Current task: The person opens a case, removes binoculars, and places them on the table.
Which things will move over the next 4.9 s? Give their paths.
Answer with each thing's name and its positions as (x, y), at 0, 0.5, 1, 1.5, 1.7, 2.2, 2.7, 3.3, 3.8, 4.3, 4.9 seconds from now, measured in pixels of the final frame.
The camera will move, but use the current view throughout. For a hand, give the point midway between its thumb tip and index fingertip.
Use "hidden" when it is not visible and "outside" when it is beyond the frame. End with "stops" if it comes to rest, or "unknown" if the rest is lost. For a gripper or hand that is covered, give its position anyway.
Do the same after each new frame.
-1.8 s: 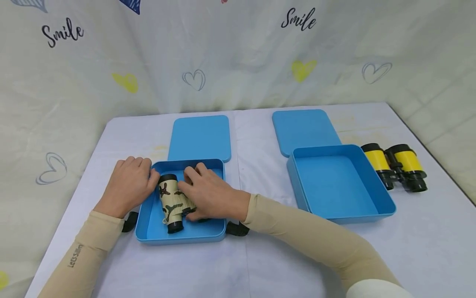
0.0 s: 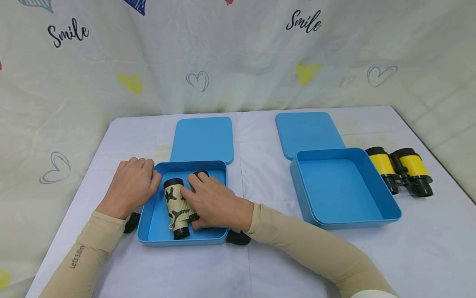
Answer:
camouflage binoculars: (190, 205) (189, 205) (190, 206) (190, 206) (189, 205) (189, 204) (189, 203) (189, 201) (188, 199) (190, 198) (193, 194)
right hand: (194, 213) (194, 212) (193, 215) (190, 214) (190, 214) (191, 214) (191, 212) (190, 209) (191, 207) (193, 206) (196, 203)

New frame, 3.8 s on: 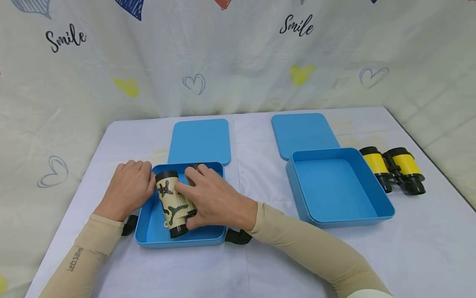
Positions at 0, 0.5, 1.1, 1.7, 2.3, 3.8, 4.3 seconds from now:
camouflage binoculars: (185, 200) (187, 198) (190, 195) (197, 191) (207, 188) (230, 183) (239, 180)
right hand: (187, 208) (190, 207) (193, 204) (201, 200) (212, 197) (234, 191) (243, 189)

